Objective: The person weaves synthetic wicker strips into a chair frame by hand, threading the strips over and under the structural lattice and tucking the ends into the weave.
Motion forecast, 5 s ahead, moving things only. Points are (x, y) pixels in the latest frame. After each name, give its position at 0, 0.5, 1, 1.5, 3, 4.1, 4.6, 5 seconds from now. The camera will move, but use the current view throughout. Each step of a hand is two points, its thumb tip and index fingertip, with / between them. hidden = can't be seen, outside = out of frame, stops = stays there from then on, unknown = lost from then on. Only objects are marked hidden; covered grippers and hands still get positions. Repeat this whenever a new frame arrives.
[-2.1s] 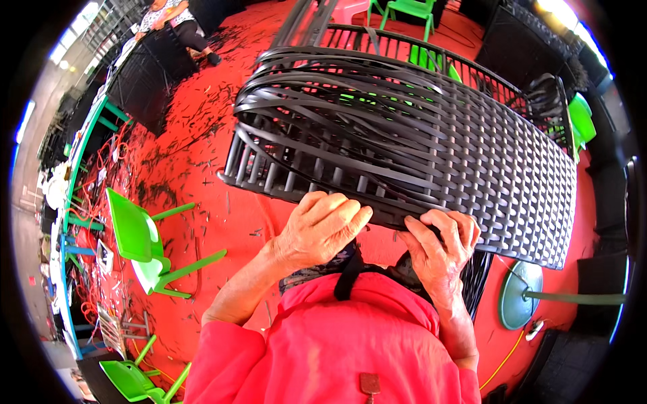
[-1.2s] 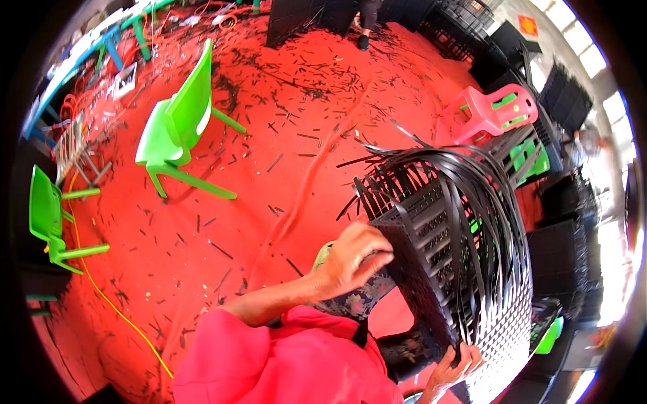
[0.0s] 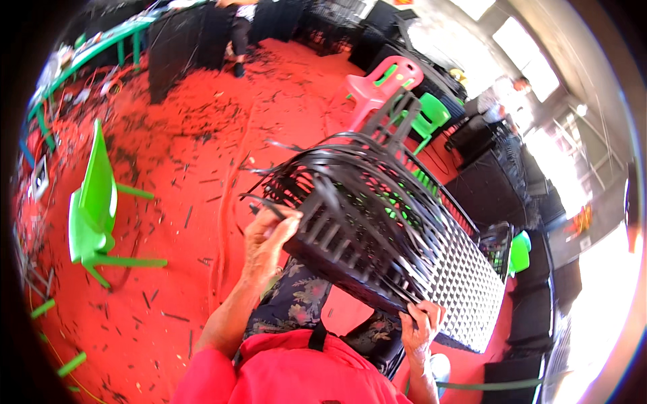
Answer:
black synthetic wicker strip: (329, 261) (340, 274) (395, 305) (395, 306) (405, 302) hidden hidden hidden
long black synthetic wicker strip: hidden hidden hidden hidden hidden (265, 175) (489, 253) (489, 254)
left hand: (292, 219)/(295, 212) (312, 261)/(309, 257) (377, 306)/(397, 292) (379, 308)/(397, 299) (395, 301)/(402, 294) (238, 119)/(248, 116) (457, 297)/(474, 293) (445, 287)/(462, 284)
right hand: (401, 311)/(410, 304) (385, 309)/(390, 300) (400, 319)/(408, 314) (391, 318)/(400, 307) (414, 305)/(428, 300) (405, 350)/(401, 342) (513, 237)/(471, 242) (562, 229)/(565, 235)

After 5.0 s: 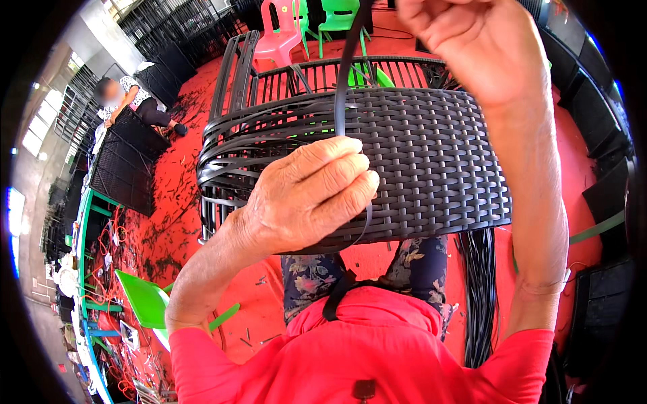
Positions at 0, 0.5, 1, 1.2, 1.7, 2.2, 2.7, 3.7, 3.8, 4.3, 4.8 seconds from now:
long black synthetic wicker strip: (341, 111) (366, 100) (277, 136) (255, 109) (246, 213) (354, 237) (365, 229) (371, 145) (416, 144) (364, 247) (414, 278)
left hand: (360, 189)/(370, 174) (362, 180)/(390, 160) (265, 94)/(293, 74) (248, 59)/(274, 34) (264, 176)/(262, 166) (327, 242)/(333, 227) (332, 232)/(340, 206) (377, 203)/(401, 190) (401, 214)/(425, 196) (320, 239)/(311, 226) (356, 245)/(358, 219)
right hand: outside (377, 1)/(333, 24) unknown

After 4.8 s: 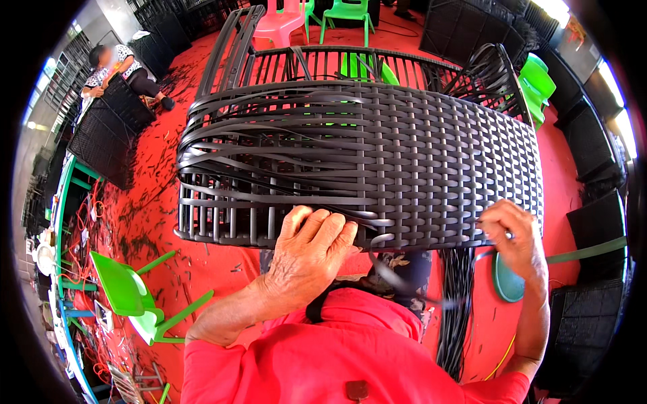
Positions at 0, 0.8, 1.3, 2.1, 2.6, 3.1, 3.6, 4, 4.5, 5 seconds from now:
long black synthetic wicker strip: (404, 290) (368, 366) (327, 346) (317, 328) (321, 317) (322, 318) (296, 308) (302, 316) (316, 315) (312, 321)
left hand: (345, 249)/(352, 223) (342, 249)/(346, 224) (351, 235)/(344, 230) (333, 244)/(322, 230) (297, 256)/(289, 247) (311, 231)/(308, 222) (275, 239)/(271, 235) (279, 254)/(273, 241) (274, 229)/(274, 221) (232, 229)/(234, 233)
right hand: (485, 218)/(482, 216) (397, 224)/(406, 225) (393, 254)/(390, 227) (436, 267)/(435, 263) (339, 247)/(348, 242) (353, 237)/(364, 237) (317, 238)/(303, 223) (318, 235)/(327, 234) (297, 224)/(309, 221) (255, 233)/(258, 227)

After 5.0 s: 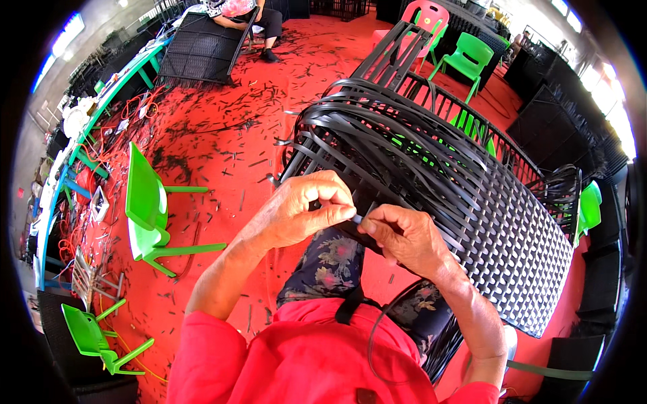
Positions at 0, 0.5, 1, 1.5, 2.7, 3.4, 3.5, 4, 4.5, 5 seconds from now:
long black synthetic wicker strip: (374, 325) (374, 321) (363, 225) (368, 222) (338, 190) (336, 187) (336, 187) (337, 185) (337, 183) (332, 209)
left hand: (349, 211)/(344, 215) (336, 204)/(342, 198) (308, 184)/(312, 187) (313, 188)/(322, 178) (294, 181)/(299, 169) (294, 181)/(298, 166) (294, 181)/(298, 167) (295, 179)/(305, 166) (296, 178)/(305, 168) (282, 162)/(283, 165)
right hand: (363, 226)/(361, 220) (365, 212)/(377, 221) (329, 200)/(329, 202) (342, 194)/(361, 204) (329, 183)/(337, 200) (332, 183)/(339, 198) (331, 183)/(339, 199) (330, 181)/(338, 197) (321, 178)/(332, 195) (300, 184)/(312, 187)

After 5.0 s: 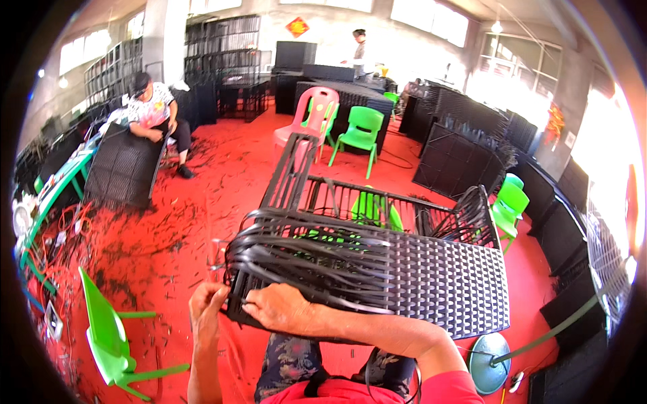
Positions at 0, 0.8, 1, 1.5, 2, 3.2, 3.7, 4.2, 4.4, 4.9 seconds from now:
long black synthetic wicker strip: (278, 315) (276, 309) (275, 310) hidden hidden (280, 316) (293, 326) (309, 327) (306, 327) (319, 326)
left hand: (226, 286)/(227, 288) (236, 302)/(236, 298) (238, 305)/(239, 302) (255, 329)/(256, 315) (266, 339)/(261, 328) (199, 302)/(216, 305) (212, 302)/(214, 294) (202, 292)/(210, 291) (204, 297)/(207, 300) (370, 342)/(376, 329)
right hand: (246, 302)/(256, 302) (267, 336)/(247, 303) (267, 347)/(245, 308) (289, 362)/(255, 330) (284, 356)/(256, 325) (301, 358)/(274, 325) (379, 402)/(372, 390) (386, 345)/(393, 334) (388, 337)/(396, 334) (390, 341)/(398, 335)

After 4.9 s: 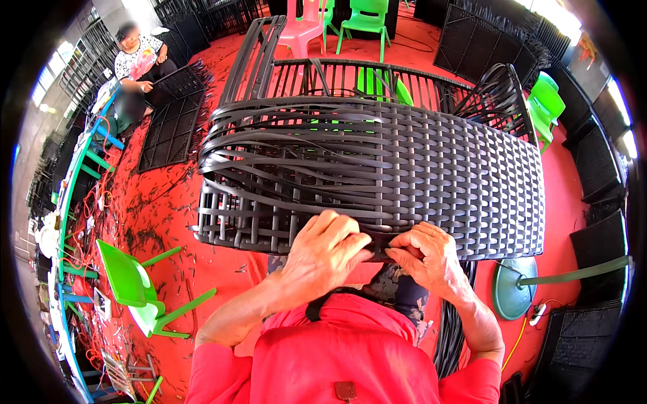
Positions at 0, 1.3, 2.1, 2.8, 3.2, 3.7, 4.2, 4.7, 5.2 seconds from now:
long black synthetic wicker strip: (293, 234) (294, 230) (292, 226) (291, 229) (284, 228) (288, 227) (286, 228) (287, 239) (274, 241)
left hand: (360, 251)/(364, 235) (358, 248)/(359, 241) (331, 226)/(349, 212) (355, 237)/(346, 230) (339, 235)/(332, 228) (333, 232)/(350, 217) (344, 241)/(351, 229) (338, 243)/(347, 242) (328, 263)/(340, 253)
right hand: (387, 251)/(397, 244) (397, 262)/(401, 249) (379, 247)/(388, 243) (378, 250)/(388, 247) (379, 242)/(389, 238) (382, 241)/(385, 237) (381, 261)/(384, 240) (376, 276)/(382, 250) (350, 268)/(349, 244)

